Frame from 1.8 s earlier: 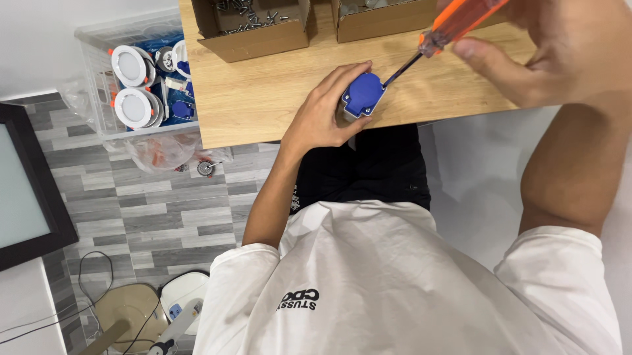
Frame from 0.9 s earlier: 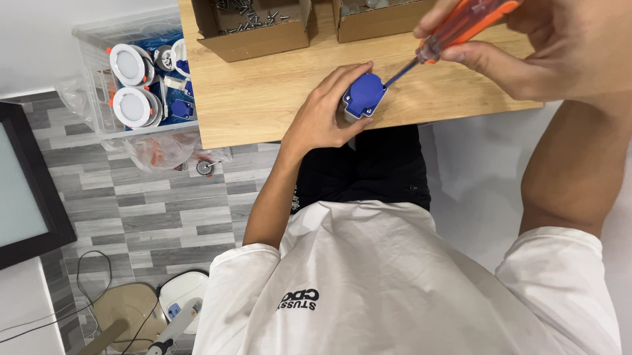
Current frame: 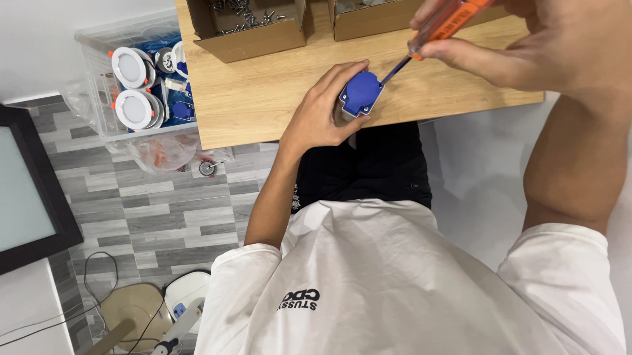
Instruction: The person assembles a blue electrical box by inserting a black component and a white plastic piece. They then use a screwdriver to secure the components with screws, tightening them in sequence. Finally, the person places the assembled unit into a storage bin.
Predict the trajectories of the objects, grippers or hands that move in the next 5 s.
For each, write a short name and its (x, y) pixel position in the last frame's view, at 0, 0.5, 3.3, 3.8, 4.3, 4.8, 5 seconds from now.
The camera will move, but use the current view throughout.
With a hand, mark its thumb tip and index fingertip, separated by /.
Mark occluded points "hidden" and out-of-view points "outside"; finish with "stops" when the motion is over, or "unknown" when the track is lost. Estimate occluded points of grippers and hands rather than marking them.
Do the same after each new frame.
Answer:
orange-handled screwdriver: (433, 34) (427, 39) (425, 24) (488, 20) (431, 41) (397, 64) (393, 65)
blue and white electrical socket box: (359, 95) (361, 94) (361, 97) (360, 96) (357, 92) (367, 89) (372, 96)
left hand: (370, 116)/(367, 65) (370, 115)/(369, 64) (369, 118)/(369, 67) (363, 120)/(367, 65) (376, 111)/(356, 66) (369, 109)/(358, 70) (365, 118)/(360, 76)
right hand: (420, 52)/(428, 37) (423, 49)/(425, 36) (386, 24)/(437, 27) outside/(491, 24) (452, 41)/(474, 19) (410, 72)/(424, 55) (406, 90)/(418, 57)

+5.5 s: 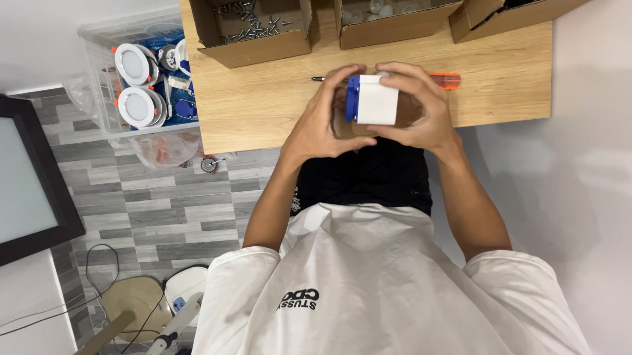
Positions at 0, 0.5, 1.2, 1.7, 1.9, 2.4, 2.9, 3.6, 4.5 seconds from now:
blue and white electrical socket box: (372, 100) (370, 105) (374, 108) (374, 105) (376, 105) (370, 103) (375, 101) (371, 103) (323, 109)
left hand: (375, 145)/(356, 68) (368, 125)/(361, 86) (374, 137)/(361, 84) (368, 124)/(364, 78) (371, 131)/(366, 88) (368, 125)/(359, 74) (372, 136)/(360, 69) (373, 135)/(360, 80) (332, 142)/(310, 85)
right hand: (366, 126)/(383, 80) (390, 132)/(384, 68) (390, 139)/(396, 64) (380, 124)/(389, 87) (386, 135)/(403, 63) (374, 131)/(387, 85) (380, 129)/(386, 80) (378, 121)/(391, 74) (346, 124)/(353, 93)

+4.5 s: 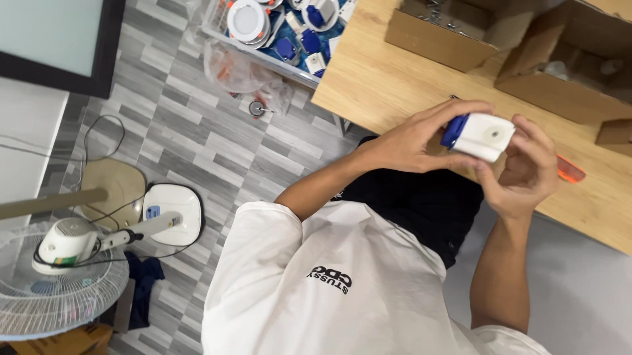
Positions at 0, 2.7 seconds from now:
right hand: (478, 159)/(516, 138) (523, 164)/(528, 157)

